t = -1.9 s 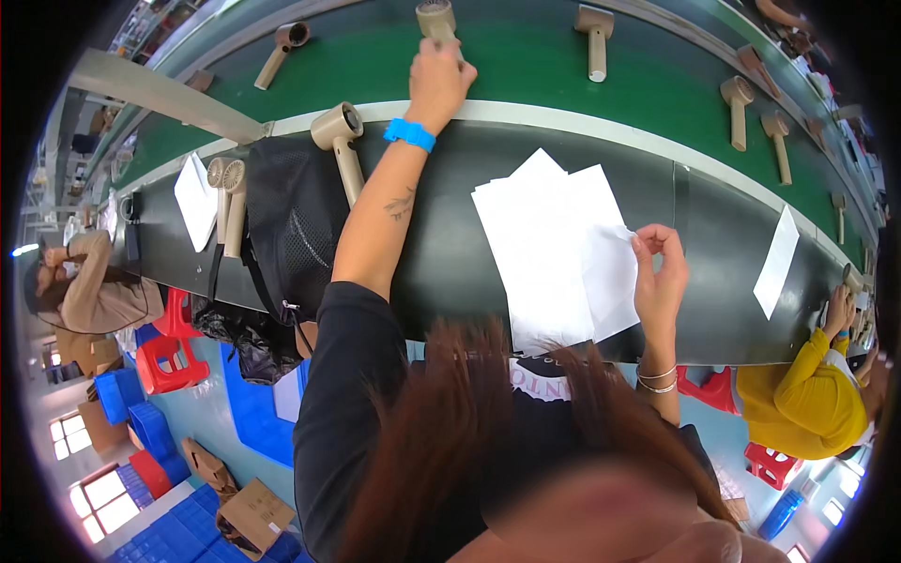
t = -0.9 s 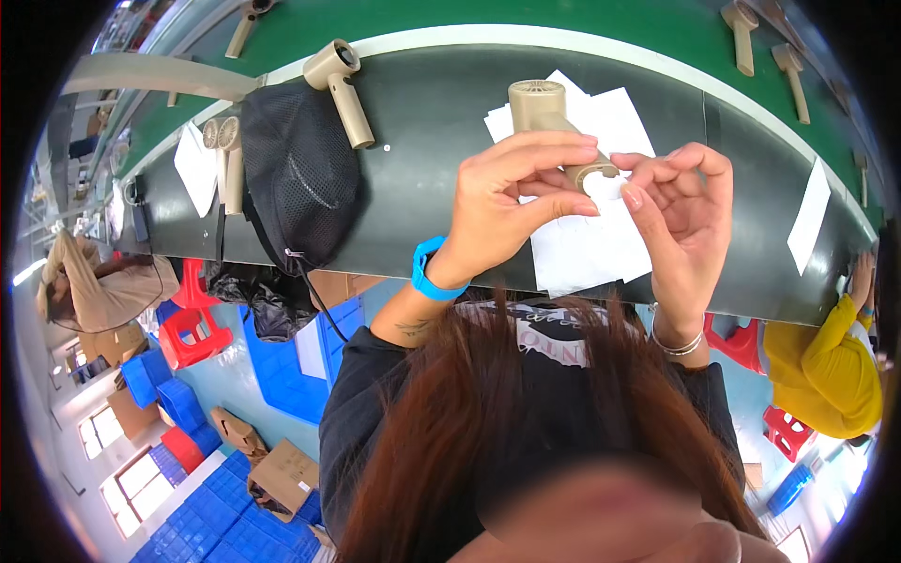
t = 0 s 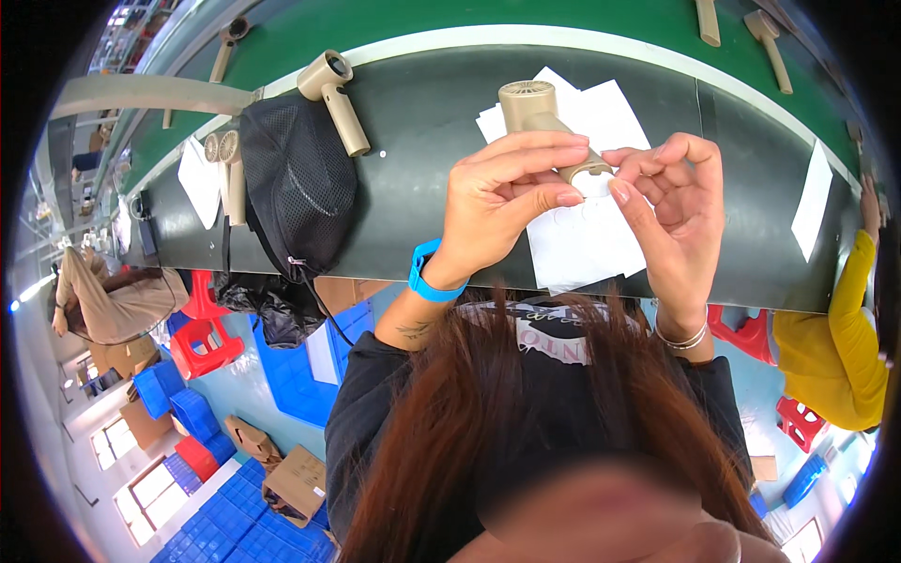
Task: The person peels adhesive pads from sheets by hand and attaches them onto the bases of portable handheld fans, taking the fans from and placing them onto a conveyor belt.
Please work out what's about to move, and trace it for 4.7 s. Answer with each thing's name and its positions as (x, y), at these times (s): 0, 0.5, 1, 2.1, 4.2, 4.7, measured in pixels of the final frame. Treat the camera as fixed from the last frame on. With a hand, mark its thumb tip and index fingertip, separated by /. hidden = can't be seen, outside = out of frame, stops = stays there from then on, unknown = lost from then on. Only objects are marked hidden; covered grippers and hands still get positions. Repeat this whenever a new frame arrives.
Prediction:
beige handheld fan: (543, 124) (554, 124) (556, 113) (289, 9) stops
beige handheld fan: (707, 20) (707, 20) (707, 20) (707, 20) (501, 75) (517, 102)
white adhesive pad: (591, 184) (589, 189) (578, 189) outside outside hidden
left hand: (570, 192)/(580, 152) (570, 196)/(581, 162) (565, 193)/(573, 165) (557, 154)/(530, 85) (546, 125)/(535, 81) (555, 172)/(553, 115)
right hand: (615, 185)/(656, 150) (614, 188)/(652, 151) (626, 149)/(639, 115) (554, 120)/(554, 109) (603, 121)/(625, 83) (600, 155)/(635, 110)

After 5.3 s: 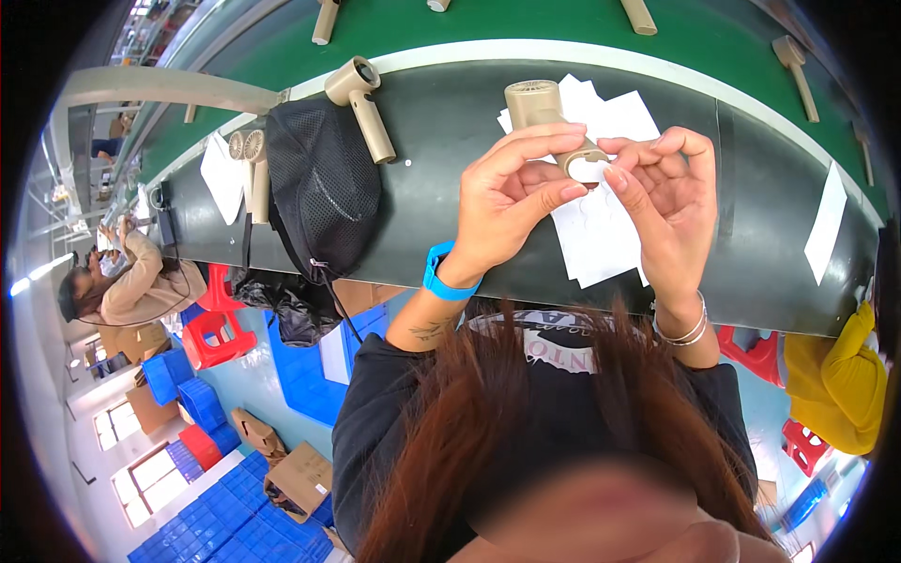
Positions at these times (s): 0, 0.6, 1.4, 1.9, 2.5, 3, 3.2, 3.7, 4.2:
beige handheld fan: (546, 120) hidden hidden (551, 125) (576, 106) outside outside stops
beige handheld fan: (795, 75) (795, 75) (795, 75) (795, 75) (795, 75) (795, 75) outside (775, 198) (764, 225)
white adhesive pad: (587, 170) (588, 170) (588, 170) (586, 177) (592, 211) outside outside stops

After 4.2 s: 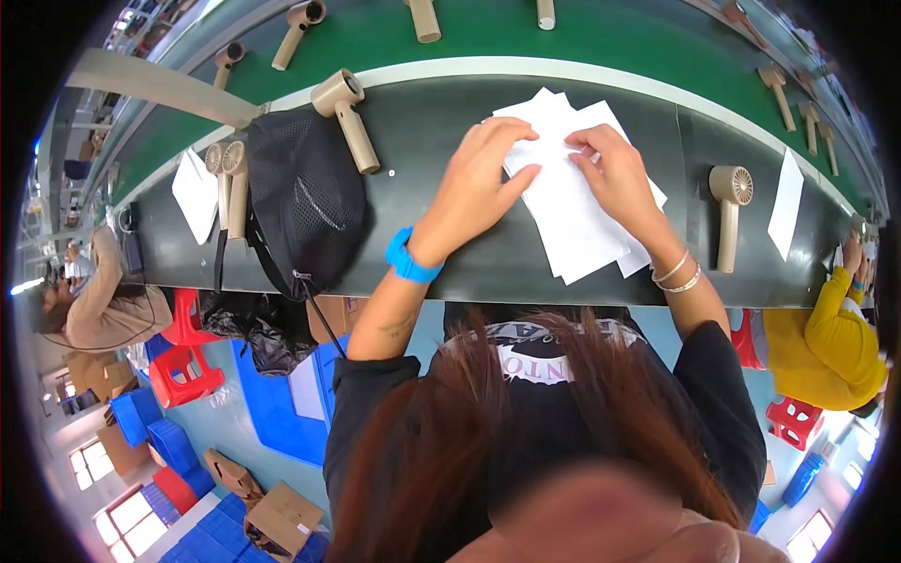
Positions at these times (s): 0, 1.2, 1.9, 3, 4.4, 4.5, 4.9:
beige handheld fan: (424, 18) (368, 11) (533, 108) (538, 120) hidden hidden (407, 1)
white adhesive pad: hidden (618, 122) (607, 167) (574, 175) hidden hidden (521, 14)
left hand: (540, 178)/(531, 135) (389, 37)/(366, 30) (553, 177)/(540, 132) (556, 203)/(555, 152) (525, 19)/(522, 15) (516, 17)/(516, 11) (644, 271)/(660, 239)
right hand: (575, 155)/(574, 143) (620, 129)/(625, 122) (617, 172)/(624, 147) (589, 182)/(620, 156) (547, 162)/(545, 149) (535, 162)/(536, 149) (527, 160)/(526, 153)

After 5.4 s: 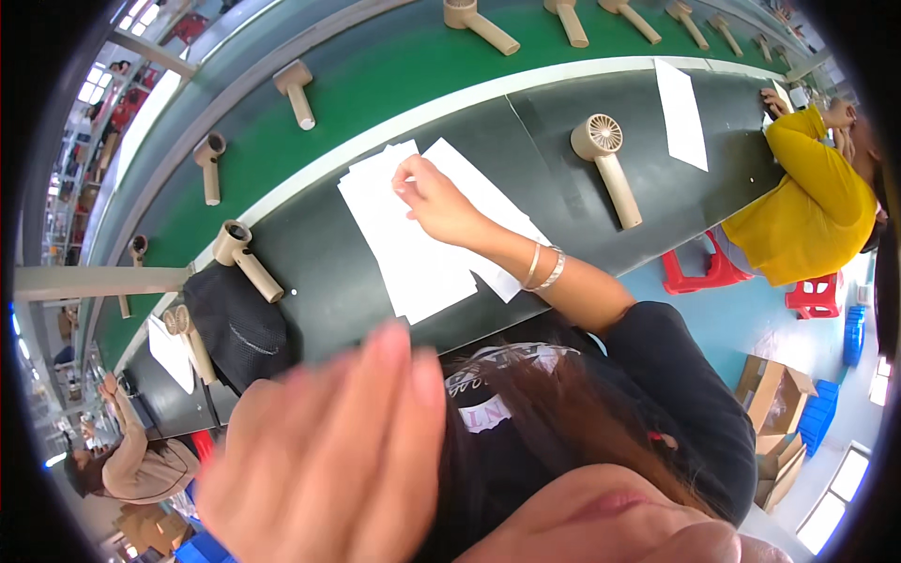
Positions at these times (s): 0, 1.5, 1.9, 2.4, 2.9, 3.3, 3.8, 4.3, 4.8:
beige handheld fan: (479, 23) (338, 209) (335, 214) (327, 216) (338, 209) (335, 209) (330, 207) (332, 208) (318, 206)
white adhesive pad: hidden (422, 176) (283, 247) (287, 237) (298, 233) (301, 232) (304, 228) (339, 229) (345, 245)
left hand: (405, 371)/(406, 311) (375, 214)/(354, 185) (380, 235)/(362, 207) (377, 246)/(372, 216) (407, 250)/(397, 211) (406, 250)/(399, 213) (407, 249)/(399, 214) (414, 249)/(406, 216) (397, 241)/(386, 228)
right hand: (406, 180)/(408, 180) (490, 147)/(489, 144) (420, 200)/(423, 156) (418, 219)/(423, 183) (424, 224)/(430, 191) (426, 225)/(431, 192) (425, 223)/(432, 191) (433, 219)/(437, 189) (411, 235)/(369, 206)

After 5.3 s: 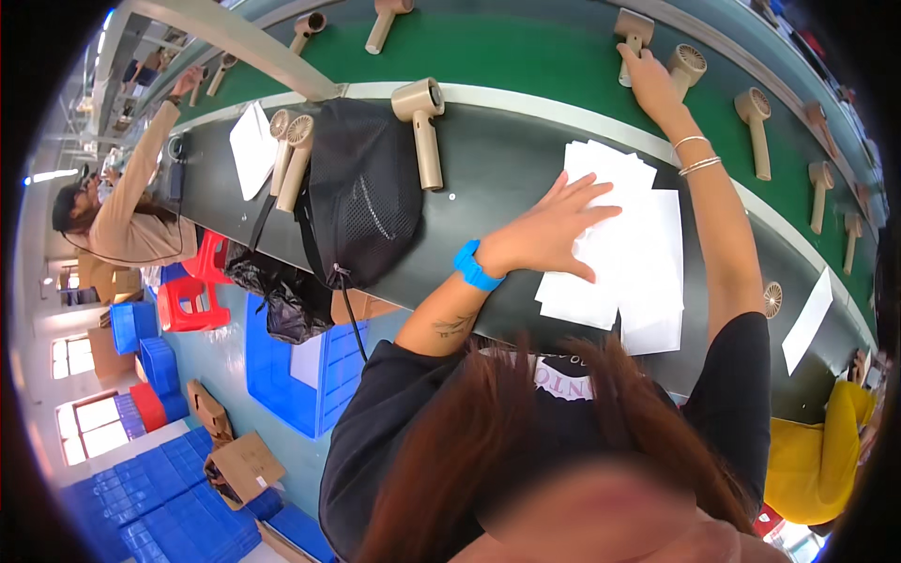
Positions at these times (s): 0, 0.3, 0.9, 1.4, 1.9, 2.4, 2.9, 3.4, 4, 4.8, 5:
beige handheld fan: (632, 42) (382, 45) stops
beige handheld fan: (684, 69) (684, 69) (684, 69) (684, 69) (613, 33) (593, 178) (596, 194) (593, 190) (585, 190) (615, 65) (593, 26)
white adhesive pad: (625, 80) (595, 71) (595, 71) (595, 71) hidden hidden hidden hidden hidden hidden hidden
white adhesive pad: hidden hidden hidden (633, 223) (660, 212) (643, 237) (611, 248) (611, 250) (608, 249) (589, 133) (582, 105)
left hand: (591, 265)/(614, 202) (598, 260)/(601, 176) (601, 269)/(617, 189) (601, 259)/(610, 190) (602, 47)/(591, 27) (601, 221)/(607, 179) (605, 259)/(623, 222) (610, 259)/(627, 223) (613, 263)/(627, 227) (644, 160)/(648, 142) (609, 77)/(617, 69)
right hand: (635, 76)/(616, 45) (635, 155)/(629, 134) (636, 218)/(639, 213) (653, 218)/(658, 217) (687, 214)/(691, 214) (667, 242)/(700, 220) (641, 259)/(679, 242) (643, 257)/(680, 246) (641, 257)/(676, 238) (667, 224)/(700, 208) (655, 217)/(682, 202)

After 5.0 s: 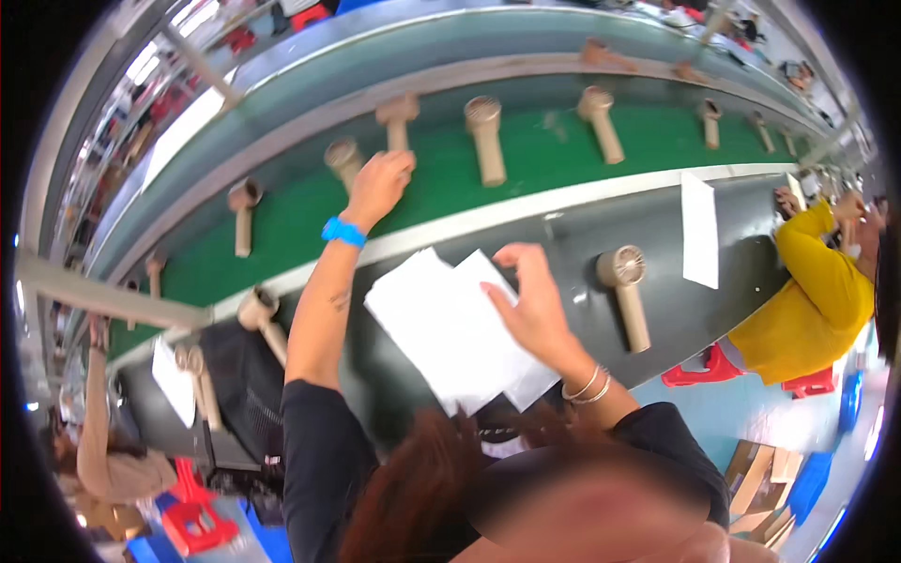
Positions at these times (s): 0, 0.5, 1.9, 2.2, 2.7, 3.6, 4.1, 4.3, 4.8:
beige handheld fan: (398, 122) (389, 143) stops
beige handheld fan: (345, 162) (347, 154) (284, 412) (310, 402) (360, 380) (374, 373) (382, 367) (385, 367) (392, 360)
white adhesive pad: (404, 213) (379, 173) (379, 173) (379, 173) (379, 173) (379, 173) (379, 173) (379, 173) hidden
white adhesive pad: hidden hidden hidden (473, 304) (456, 345) (459, 350) (460, 352) (464, 353) (473, 350)
left hand: (411, 177)/(413, 165) (344, 185)/(344, 170) (410, 300)/(380, 278) (419, 313)/(397, 282) (453, 351)/(442, 316) (451, 356)/(452, 320) (456, 360)/(454, 323) (463, 365)/(459, 325) (468, 365)/(463, 328)
right hand: (490, 285)/(506, 257) (493, 285)/(504, 262) (467, 303)/(468, 298) (476, 298)/(477, 293) (476, 342)/(491, 302) (476, 344)/(492, 310) (476, 343)/(490, 311) (481, 344)/(494, 312) (491, 342)/(500, 315)

